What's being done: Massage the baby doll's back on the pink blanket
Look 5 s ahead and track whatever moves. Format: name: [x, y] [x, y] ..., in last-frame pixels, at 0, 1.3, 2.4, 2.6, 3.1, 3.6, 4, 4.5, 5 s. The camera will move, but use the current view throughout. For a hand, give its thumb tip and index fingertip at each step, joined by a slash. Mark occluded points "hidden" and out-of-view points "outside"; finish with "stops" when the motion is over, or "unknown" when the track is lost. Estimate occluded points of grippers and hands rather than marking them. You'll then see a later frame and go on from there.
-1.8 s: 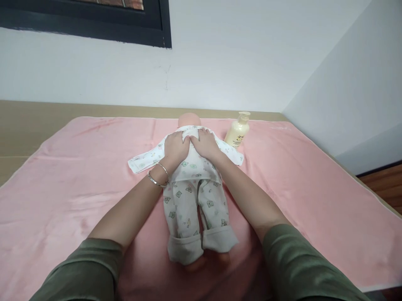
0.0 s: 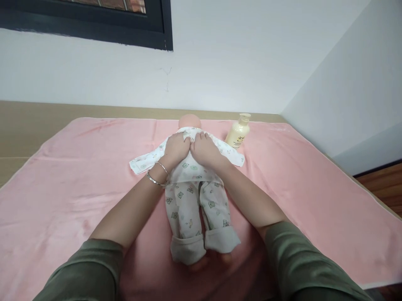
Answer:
left hand: [187, 137]/[187, 139] [188, 139]/[187, 142] [187, 138]/[188, 135] [187, 138]/[187, 133] [187, 138]/[187, 133] [187, 139]/[187, 133] [187, 139]/[187, 133] [188, 139]/[187, 132] [205, 134]/[206, 129]
right hand: [193, 142]/[196, 134] [195, 144]/[194, 140] [194, 139]/[195, 140] [194, 135]/[197, 132] [199, 134]/[196, 126] [196, 138]/[193, 132] [197, 137]/[193, 132] [197, 138]/[193, 133] [261, 102]/[266, 79]

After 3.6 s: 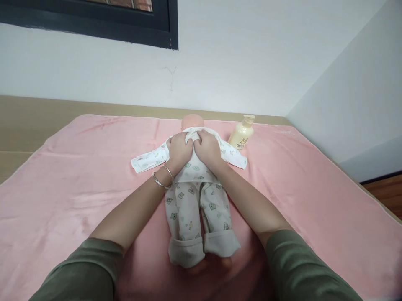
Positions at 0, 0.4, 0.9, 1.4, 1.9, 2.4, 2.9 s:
left hand: [189, 139]/[189, 133] [189, 139]/[189, 133] [190, 139]/[190, 132] [208, 134]/[209, 129] [230, 98]/[238, 99] [227, 109]/[234, 106] [200, 116]/[208, 104]
right hand: [199, 138]/[195, 132] [199, 138]/[196, 132] [199, 139]/[195, 133] [266, 104]/[273, 80] [241, 108]/[241, 102] [240, 107]/[233, 116] [240, 108]/[234, 109]

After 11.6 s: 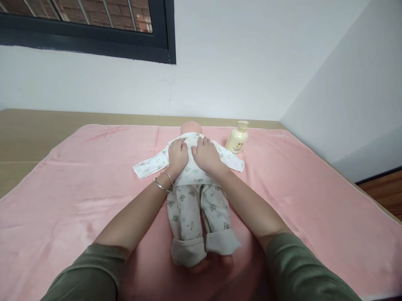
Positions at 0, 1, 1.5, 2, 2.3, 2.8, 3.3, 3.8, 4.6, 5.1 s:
left hand: [184, 142]/[188, 140] [184, 143]/[189, 142] [184, 143]/[189, 142] [185, 143]/[189, 143] [185, 143]/[189, 140] [187, 143]/[188, 140] [186, 143]/[188, 139] [186, 143]/[188, 141] [192, 145]/[189, 145] [188, 144]/[190, 151]
right hand: [192, 147]/[198, 137] [189, 147]/[188, 137] [190, 149]/[188, 139] [189, 151]/[190, 139] [198, 139]/[203, 137] [198, 139]/[197, 137] [193, 144]/[192, 136] [192, 146]/[190, 140] [196, 145]/[196, 144] [194, 145]/[197, 146]

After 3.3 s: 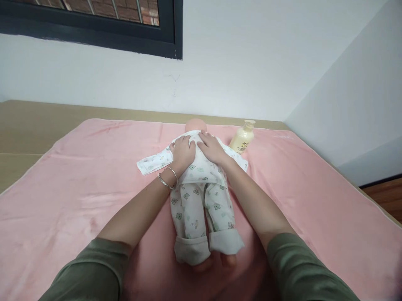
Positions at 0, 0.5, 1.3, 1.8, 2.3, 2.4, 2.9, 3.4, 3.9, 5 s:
left hand: [191, 141]/[193, 137] [191, 141]/[193, 139] [197, 143]/[194, 143] [194, 142]/[195, 149] [196, 145]/[196, 148] [196, 146]/[198, 149] [196, 143]/[194, 147] [193, 141]/[192, 144] [195, 141]/[193, 139] [195, 142]/[193, 137]
right hand: [198, 142]/[197, 134] [197, 144]/[195, 138] [202, 144]/[200, 142] [200, 144]/[202, 144] [201, 141]/[201, 141] [201, 142]/[202, 141] [201, 141]/[203, 142] [201, 146]/[200, 148] [201, 140]/[201, 138] [201, 141]/[203, 140]

